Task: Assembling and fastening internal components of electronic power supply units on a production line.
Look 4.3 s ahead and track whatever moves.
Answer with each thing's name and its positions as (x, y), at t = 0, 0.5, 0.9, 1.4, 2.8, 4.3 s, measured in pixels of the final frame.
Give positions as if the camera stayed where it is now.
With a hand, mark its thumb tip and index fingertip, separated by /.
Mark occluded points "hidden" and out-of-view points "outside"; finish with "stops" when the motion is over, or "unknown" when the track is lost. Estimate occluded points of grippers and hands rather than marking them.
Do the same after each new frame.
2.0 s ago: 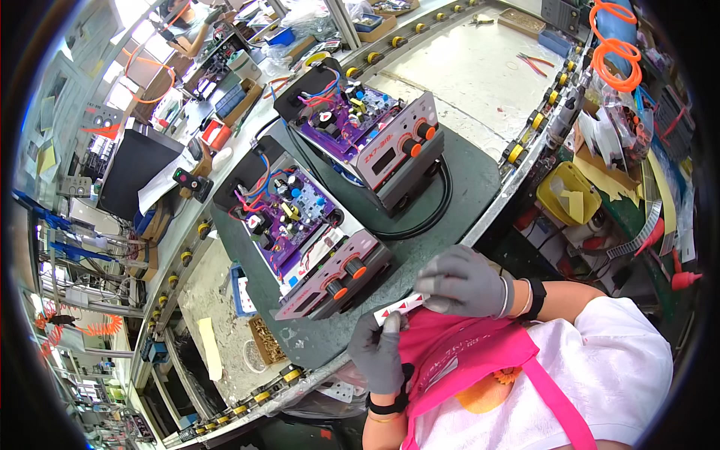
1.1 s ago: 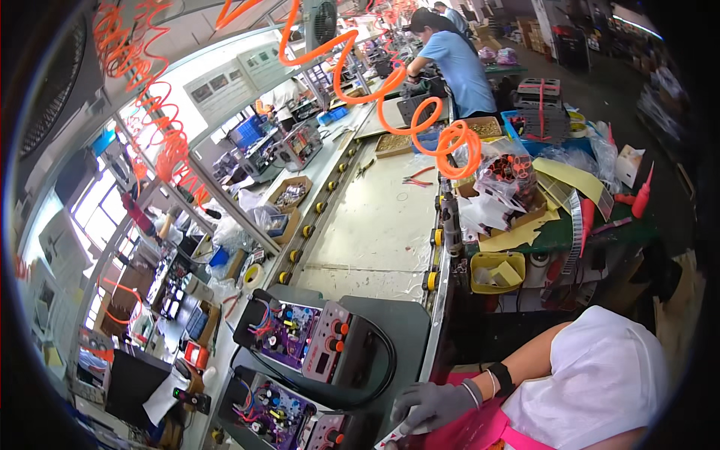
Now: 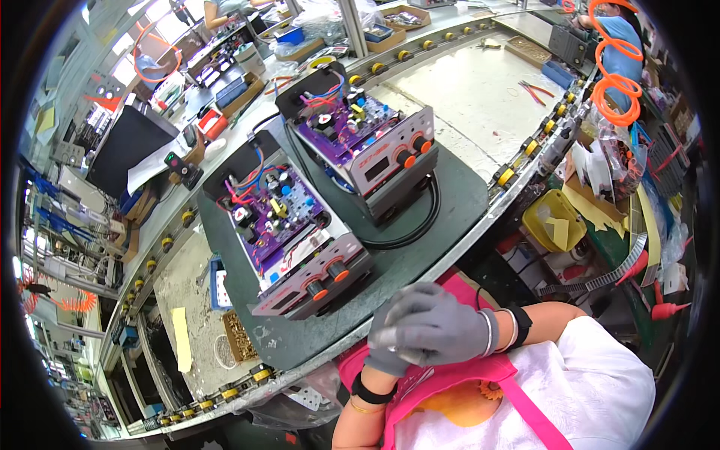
narrow white sticker strip: (399, 322) (427, 294) (423, 304) (423, 294) (448, 297) (337, 358)
left hand: (425, 319)/(425, 300) (435, 318)/(434, 305) (427, 312)/(416, 304) (426, 307)/(412, 295) (433, 292)/(430, 288) (322, 392)/(317, 380)
right hand: (403, 345)/(382, 332) (422, 292)/(411, 255) (428, 308)/(431, 292) (436, 307)/(443, 296) (451, 292)/(440, 279) (454, 329)/(447, 320)

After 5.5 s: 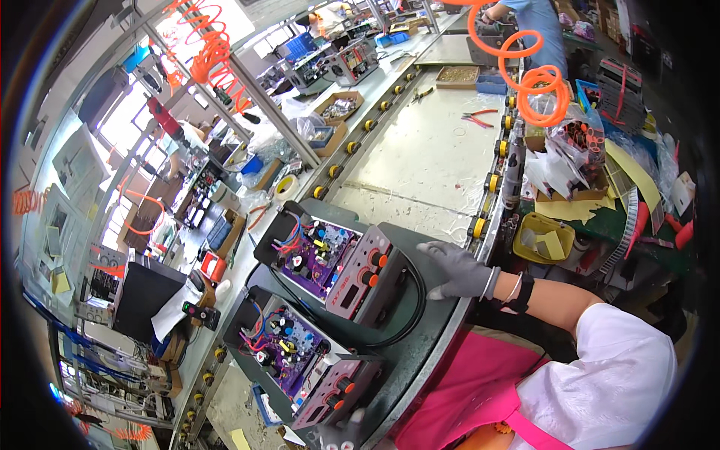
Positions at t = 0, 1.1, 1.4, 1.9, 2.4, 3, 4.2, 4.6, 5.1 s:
dark green conveyor pallet: (394, 351) (299, 365) outside outside outside hidden hidden hidden hidden
open power supply with orange knobs: (302, 362) (226, 379) (217, 411) outside stops
open power supply with orange knobs: (332, 262) (324, 239) (242, 357) outside outside hidden hidden hidden hidden
white sticker sheet with red triangles: hidden hidden hidden (294, 435) (290, 434) (361, 405) (399, 415) (409, 414) (405, 410)
left hand: (349, 411)/(318, 398) (331, 377)/(311, 366) outside/(273, 447) outside (297, 434)/(294, 433) (373, 419)/(343, 405) (413, 412)/(394, 408) (417, 413)/(400, 406) (413, 418)/(404, 404)
right hand: (430, 291)/(422, 247) (422, 220)/(428, 219) (358, 335)/(368, 336) outside (414, 414)/(403, 411) (374, 396)/(351, 381) (411, 407)/(402, 405) (417, 404)/(409, 403) (423, 424)/(401, 428)

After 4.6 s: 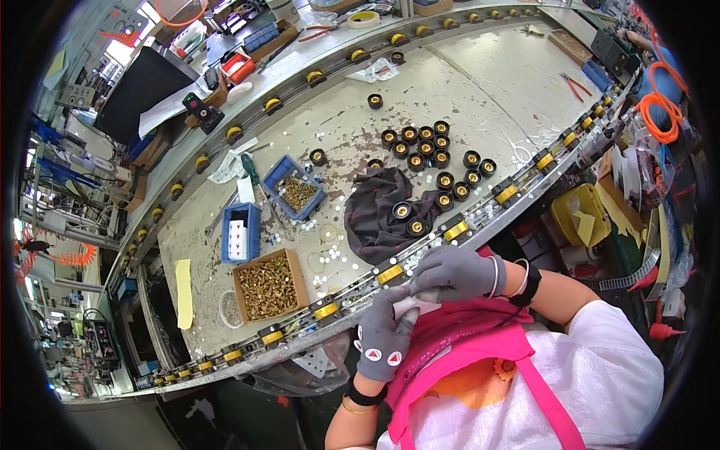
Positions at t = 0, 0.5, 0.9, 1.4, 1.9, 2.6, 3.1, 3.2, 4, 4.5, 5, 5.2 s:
white sticker sheet with red triangles: (413, 306) (410, 299) (415, 299) (465, 291) (459, 284) (356, 287) hidden hidden hidden hidden hidden hidden
yellow label backing sheet: (665, 245) (665, 245) (665, 245) (665, 245) (665, 245) (665, 245) (665, 245) (667, 244) hidden (503, 305) (499, 313) (500, 315)
silver rectangular label: hidden hidden hidden hidden hidden hidden hidden hidden hidden (512, 269) (541, 230) (549, 217)
left hand: (416, 309)/(404, 292) (410, 314)/(410, 292) (423, 307)/(410, 285) (454, 294)/(442, 275) (461, 296)/(460, 271) (428, 278)/(419, 245) (405, 245)/(405, 218) (388, 250)/(386, 224) (488, 316)/(485, 287) (490, 305)/(477, 287) stops
right hand: (423, 297)/(417, 292) (430, 325)/(408, 321) (431, 300)/(422, 286) (460, 283)/(453, 275) (487, 279)/(490, 270) (538, 284)/(533, 273) (657, 287)/(663, 282) (652, 284)/(660, 283) (645, 277)/(656, 260) (521, 282)/(531, 257) (502, 294)/(492, 279) (500, 292)/(489, 279)

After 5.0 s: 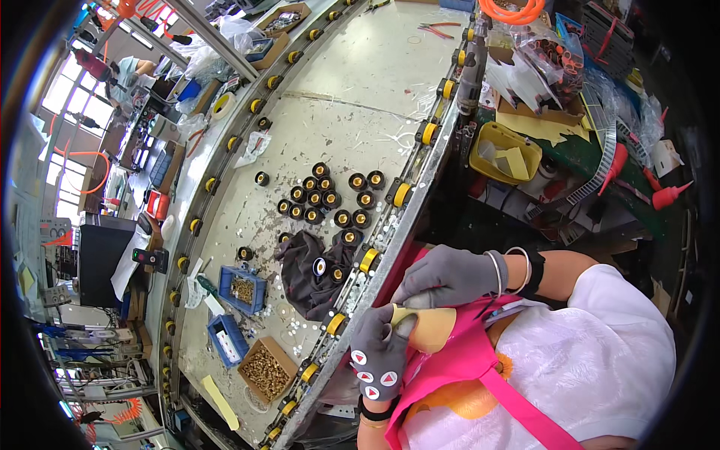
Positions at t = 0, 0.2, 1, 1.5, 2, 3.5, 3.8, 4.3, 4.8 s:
yellow label backing sheet: (425, 326) (429, 327) (404, 301) (404, 282) (418, 313) (314, 339) (302, 379) hidden hidden
silver rectangular label: (429, 226) (437, 204) (458, 138) stops
silver rectangular label: hidden hidden (417, 278) (420, 258) hidden (446, 152) stops
left hand: (413, 319)/(395, 312) (414, 318)/(399, 310) (393, 317)/(383, 298) (404, 300)/(383, 282) (405, 309)/(393, 294) (306, 363)/(285, 343) (245, 396)/(240, 375) (233, 430)/(240, 429) (245, 375)/(249, 364)
right hand: (414, 311)/(399, 302) (414, 308)/(402, 300) (473, 169)/(455, 130) (450, 238)/(436, 215) (426, 304)/(410, 289) (456, 178)/(434, 157) (416, 269)/(395, 263) (412, 290)/(393, 285) (400, 312)/(382, 308)

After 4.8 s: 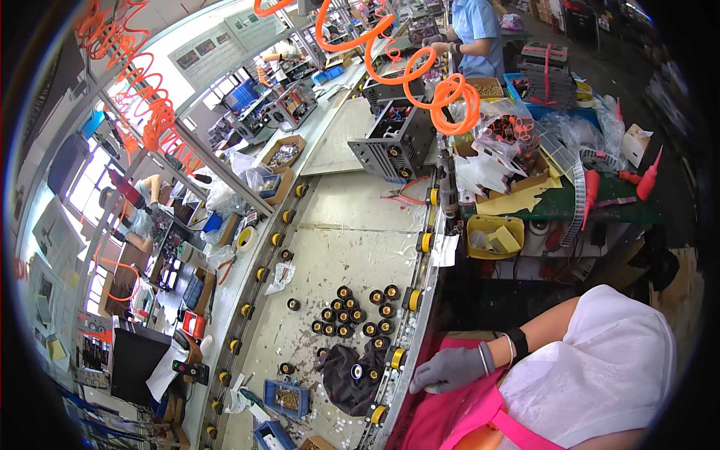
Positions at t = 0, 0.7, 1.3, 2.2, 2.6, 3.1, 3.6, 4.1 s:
open dark gray power supply chassis: (393, 144) (393, 144) (393, 144) (393, 144) (393, 144) (386, 139) (381, 143) (339, 194)
left hand: outside (332, 447)/(323, 440) (355, 449)/(343, 444) (362, 438)/(342, 433) (374, 417)/(360, 411) (377, 415)/(365, 411) (383, 418)/(372, 414) (359, 378)/(358, 370)
right hand: (430, 390)/(414, 391) (426, 392)/(412, 393) (427, 388)/(411, 389) (386, 265)/(375, 259) (391, 219)/(384, 214) (396, 154)/(393, 146) (391, 146)/(386, 140) (358, 216)/(344, 204)

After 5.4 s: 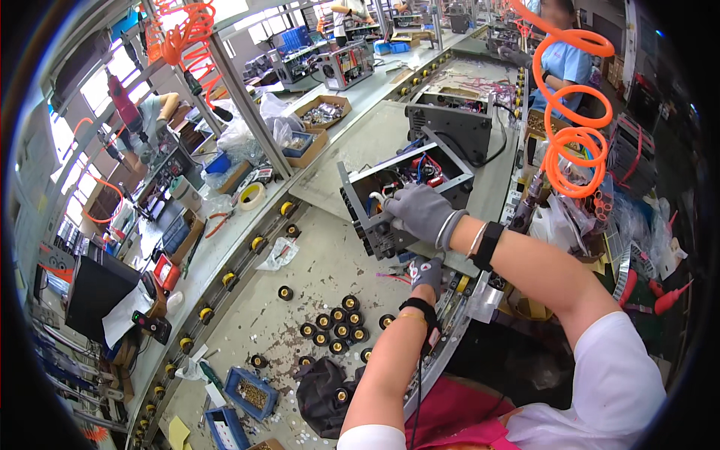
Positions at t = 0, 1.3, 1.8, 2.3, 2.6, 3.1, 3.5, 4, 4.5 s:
light gray conveyor pallet: (377, 152) (266, 347) stops
open dark gray power supply chassis: (405, 197) (242, 420) (270, 438) (275, 447) stops
open dark gray power supply chassis: (452, 124) (316, 331) (303, 308) (307, 281) stops
left hand: (441, 253)/(439, 259) outside/(213, 445) outside outside outside outside outside outside outside
right hand: (399, 220)/(393, 208) (306, 394)/(302, 355) (344, 314)/(320, 302) outside outside outside outside outside outside

